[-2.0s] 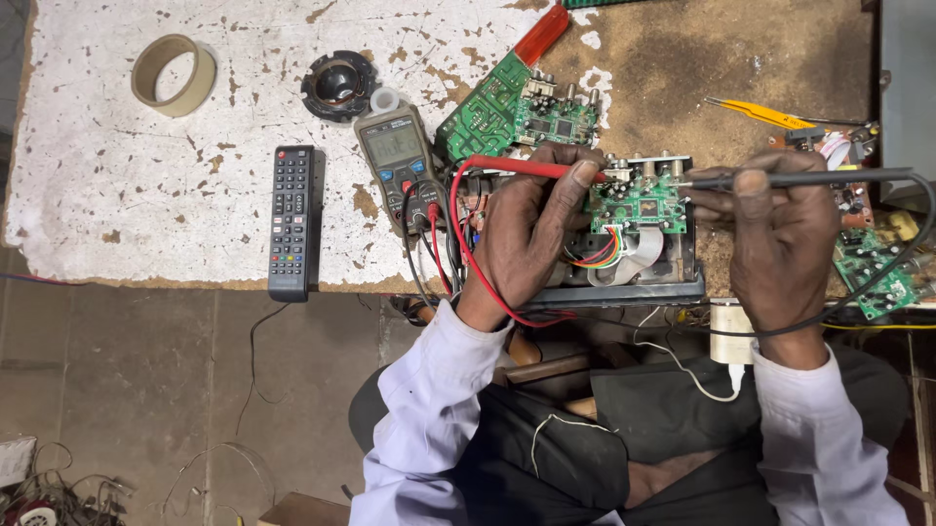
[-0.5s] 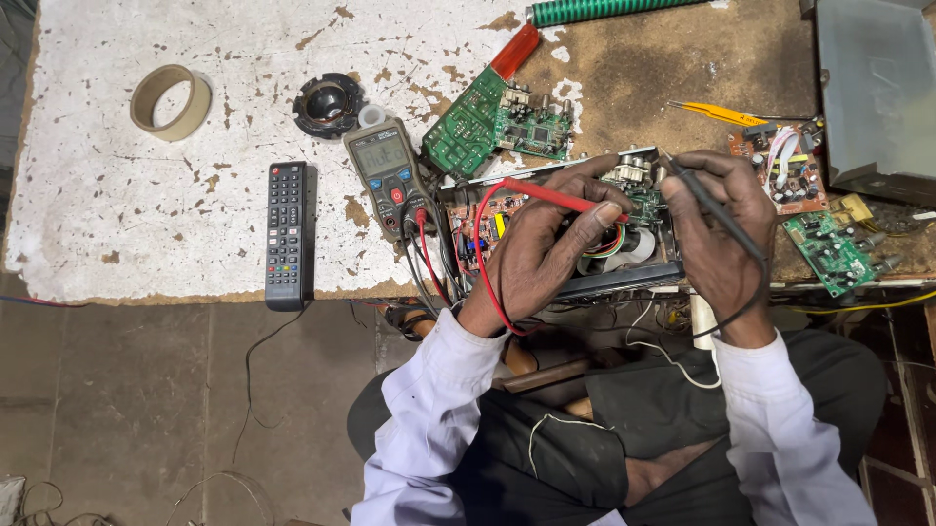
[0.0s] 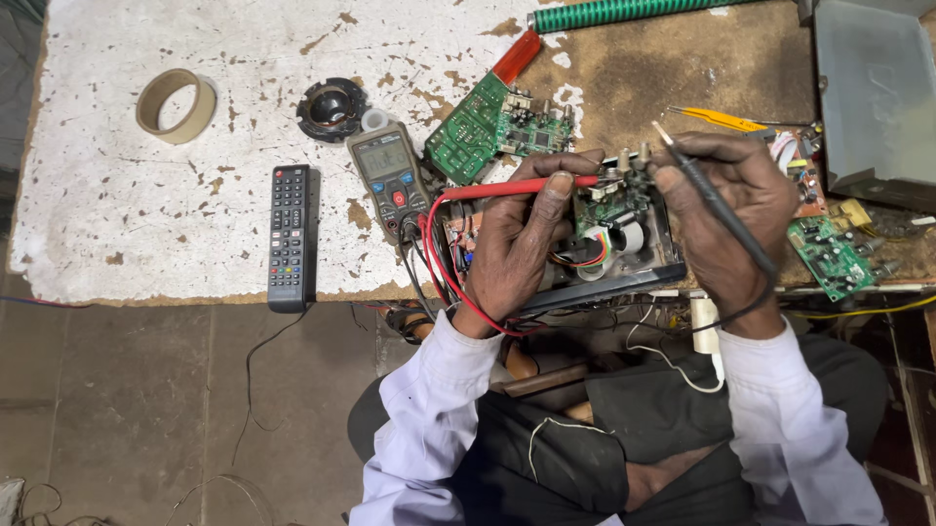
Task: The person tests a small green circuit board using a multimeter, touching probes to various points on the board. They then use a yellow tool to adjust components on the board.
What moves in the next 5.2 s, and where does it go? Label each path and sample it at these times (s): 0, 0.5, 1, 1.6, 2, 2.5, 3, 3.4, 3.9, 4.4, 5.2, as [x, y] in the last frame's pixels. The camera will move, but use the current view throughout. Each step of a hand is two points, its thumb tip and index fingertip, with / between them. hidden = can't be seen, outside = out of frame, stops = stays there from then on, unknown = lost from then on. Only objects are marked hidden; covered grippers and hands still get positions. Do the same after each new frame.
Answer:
red multimeter probe: [519, 187] [509, 176] [499, 188] stops
black multimeter probe: [715, 202] [731, 200] [729, 221] [745, 230] [734, 236] [743, 233] [734, 242] [658, 260] [660, 272] [664, 271] [673, 269]
small green circuit board with ribbon cable: [617, 197] [613, 181] [610, 197] [624, 188] [618, 177] [624, 172] [621, 180] [619, 186] [620, 187] [625, 187] [628, 189]
left hand: [562, 179]/[591, 170] [550, 167]/[572, 162] [568, 186]/[566, 166] [579, 187]/[570, 183] [567, 178]/[556, 172] [579, 185]/[569, 176] [569, 178]/[559, 172] [570, 176]/[559, 170] [571, 177]/[560, 166] [577, 176]/[564, 166] [579, 178]/[566, 166]
right hand: [659, 174]/[682, 146] [696, 186]/[707, 163] [688, 208]/[707, 180] [685, 207]/[678, 201] [666, 204]/[674, 196] [673, 196]/[678, 190] [657, 198]/[681, 177] [644, 221]/[640, 213] [648, 223]/[648, 213] [651, 223]/[654, 218] [657, 230]/[667, 221]

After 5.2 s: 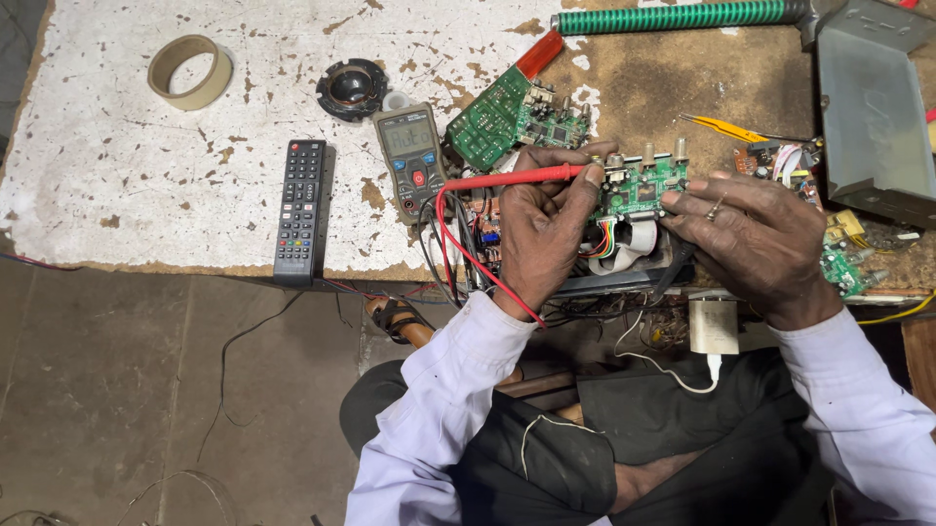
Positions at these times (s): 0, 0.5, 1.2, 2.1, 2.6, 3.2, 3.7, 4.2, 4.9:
red multimeter probe: [526, 177] [527, 177] [524, 175] [536, 183] [538, 183] [553, 183] [542, 191] [548, 193] [552, 186]
black multimeter probe: [679, 263] [810, 237] [754, 292] [753, 272] [753, 271] [745, 251] [764, 273] [761, 272] [744, 246]
small green circuit board with ribbon cable: [642, 187] [643, 186] [648, 190] [656, 193] stops
left hand: [597, 174]/[585, 162] [593, 174]/[583, 164] [591, 171]/[584, 169] [608, 184]/[596, 175] [610, 185]/[597, 174] [620, 197]/[610, 181] [618, 196]/[601, 183] stops
right hand: [664, 228]/[677, 218] [746, 212]/[794, 195] [705, 240]/[722, 228] [682, 234]/[707, 225] [681, 231]/[707, 221] [699, 243]/[714, 223] [696, 233]/[717, 228] [695, 229]/[714, 228] [692, 229]/[706, 221]

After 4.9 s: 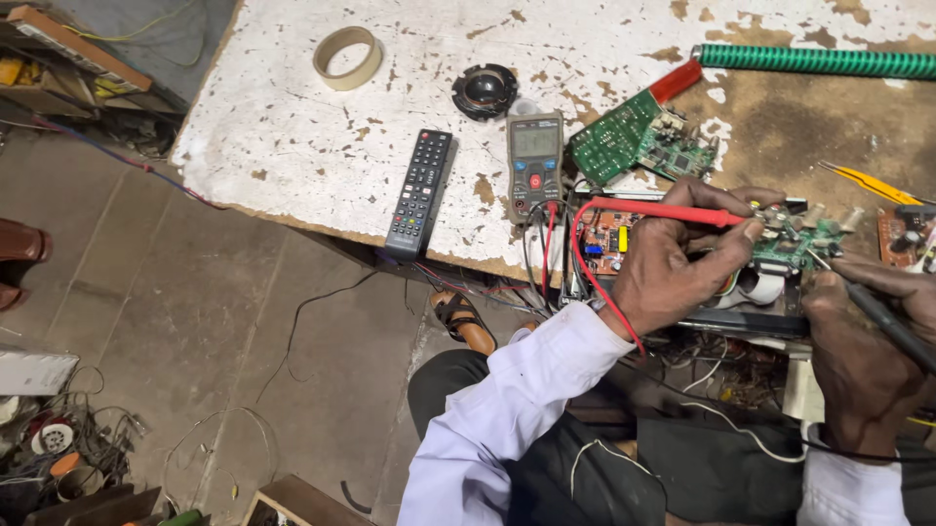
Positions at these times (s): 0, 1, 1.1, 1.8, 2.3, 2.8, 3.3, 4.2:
black multimeter probe: [883, 317] [894, 345] [891, 344] [888, 346] [884, 340] [870, 314] stops
right hand: [821, 287]/[840, 281] [828, 287]/[853, 280] [818, 282]/[843, 272] [817, 283]/[840, 274] [819, 276]/[841, 270] [816, 273]/[830, 257] [818, 283]/[834, 272] [809, 281]/[832, 268]

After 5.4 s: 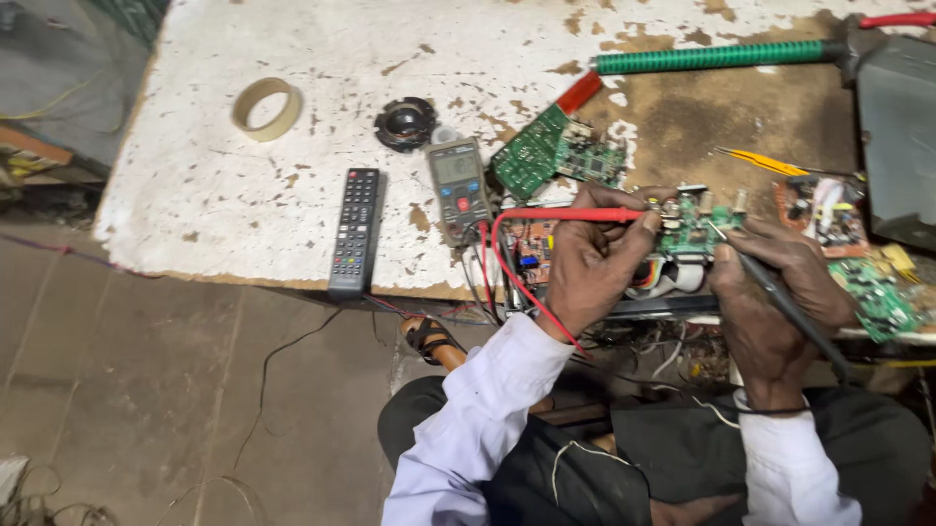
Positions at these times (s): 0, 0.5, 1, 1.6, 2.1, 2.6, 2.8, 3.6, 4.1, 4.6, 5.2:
red multimeter probe: [585, 215] [591, 216] [590, 217] [600, 215] [603, 211] [610, 213] [610, 217] [587, 219] [590, 220] [596, 216] [602, 214]
black multimeter probe: [781, 300] [793, 307] [791, 307] [792, 299] [785, 292] [797, 286] [811, 303] [791, 310] [789, 310] [779, 295] [782, 290]
small green circuit board with ribbon cable: [695, 232] [704, 232] [709, 231] [711, 235] [709, 235] [716, 238] [719, 241] [707, 237] stops
left hand: [650, 222]/[636, 211] [660, 224]/[646, 209] [664, 225]/[650, 215] [669, 225]/[653, 222] [666, 225]/[655, 216] [671, 228]/[656, 224] [676, 227]/[662, 221] [662, 231]/[647, 218] stops
right hand: [725, 259]/[743, 242] [739, 255]/[754, 249] [730, 255]/[746, 246] [740, 258]/[751, 243] [736, 258]/[746, 241] [751, 251]/[763, 232] [744, 255]/[755, 245] [733, 258]/[747, 250] [734, 259]/[751, 254] [731, 266]/[744, 260] [737, 266]/[748, 257]

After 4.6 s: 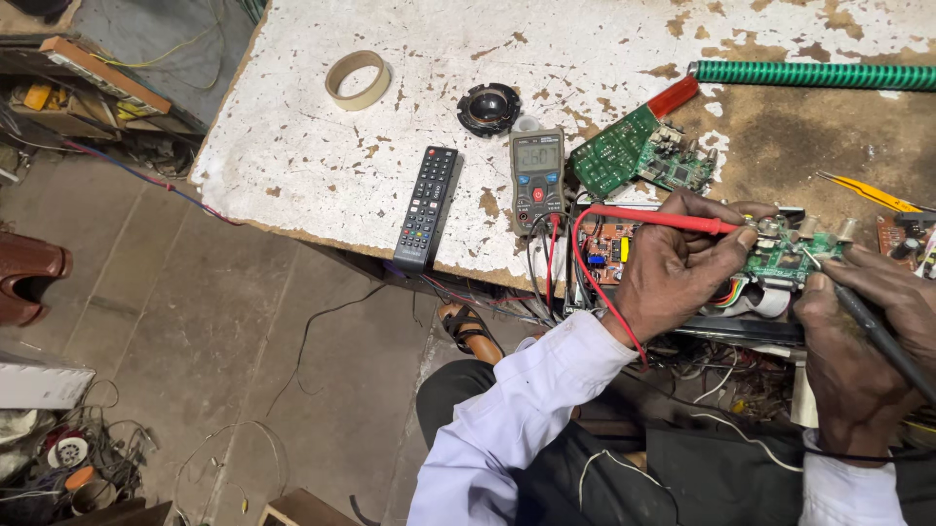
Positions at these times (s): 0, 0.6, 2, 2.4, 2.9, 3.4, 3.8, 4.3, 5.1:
red multimeter probe: [673, 221] [680, 219] [664, 226] [664, 226] [664, 226] [672, 226] [671, 221] [659, 223] [691, 232]
black multimeter probe: [873, 329] [876, 324] [884, 348] [886, 347] [885, 351] [872, 336] [880, 339] [878, 345] [884, 405]
small green circuit board with ribbon cable: [793, 256] [798, 255] [798, 259] [798, 259] [795, 261] [793, 263] [792, 256] [788, 257] [797, 311]
left hand: [746, 241]/[729, 236] [749, 242]/[737, 232] [742, 247]/[727, 230] [742, 247]/[727, 230] [744, 246]/[729, 228] [745, 244]/[731, 233] [743, 238]/[727, 233] [734, 241]/[719, 231] [758, 273]/[743, 262]
right hand: [819, 291]/[836, 286] [825, 292]/[840, 284] [821, 284]/[842, 278] [826, 285]/[846, 278] [820, 283]/[839, 279] [818, 297]/[835, 286] [814, 287]/[833, 279] [817, 281]/[834, 276] [813, 340]/[845, 329]

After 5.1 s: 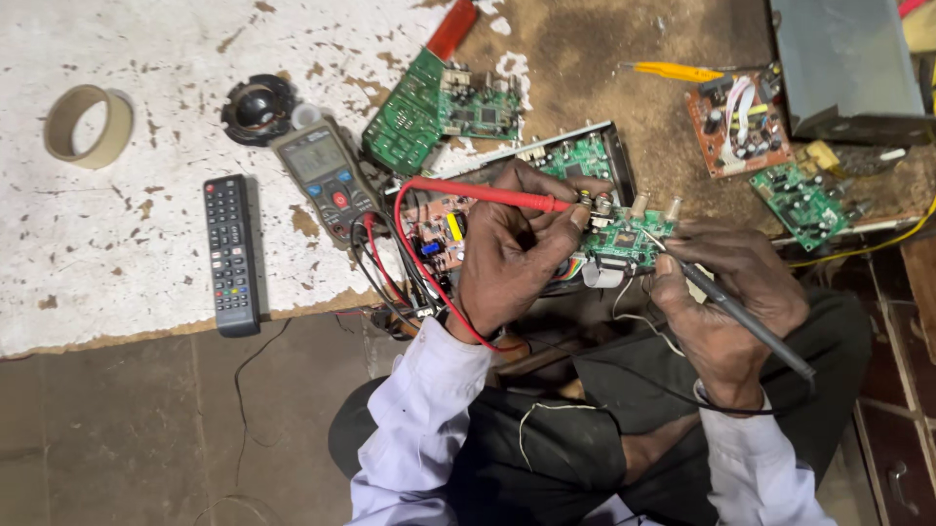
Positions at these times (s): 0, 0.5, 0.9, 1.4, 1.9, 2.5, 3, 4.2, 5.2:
red multimeter probe: [497, 196] [501, 195] [501, 196] [499, 198] [504, 197] [530, 183] [528, 182] [504, 202] [496, 198]
black multimeter probe: [731, 307] [718, 301] [721, 299] [721, 300] [723, 299] [710, 257] [712, 250] [783, 301] hidden
left hand: [578, 216]/[560, 208] [586, 216]/[569, 208] [589, 219]/[569, 210] [586, 221]/[566, 212] [585, 226]/[569, 215] [597, 219]/[589, 208] [595, 219]/[588, 205] [585, 225]/[570, 212] [579, 216]/[563, 208]
right hand: [655, 259]/[680, 239] [647, 261]/[670, 242] [648, 257]/[669, 242] [649, 257]/[667, 246] [649, 263]/[672, 246] [664, 248]/[673, 238] [671, 247]/[673, 242] [744, 293]/[745, 268] [693, 239]/[732, 195]

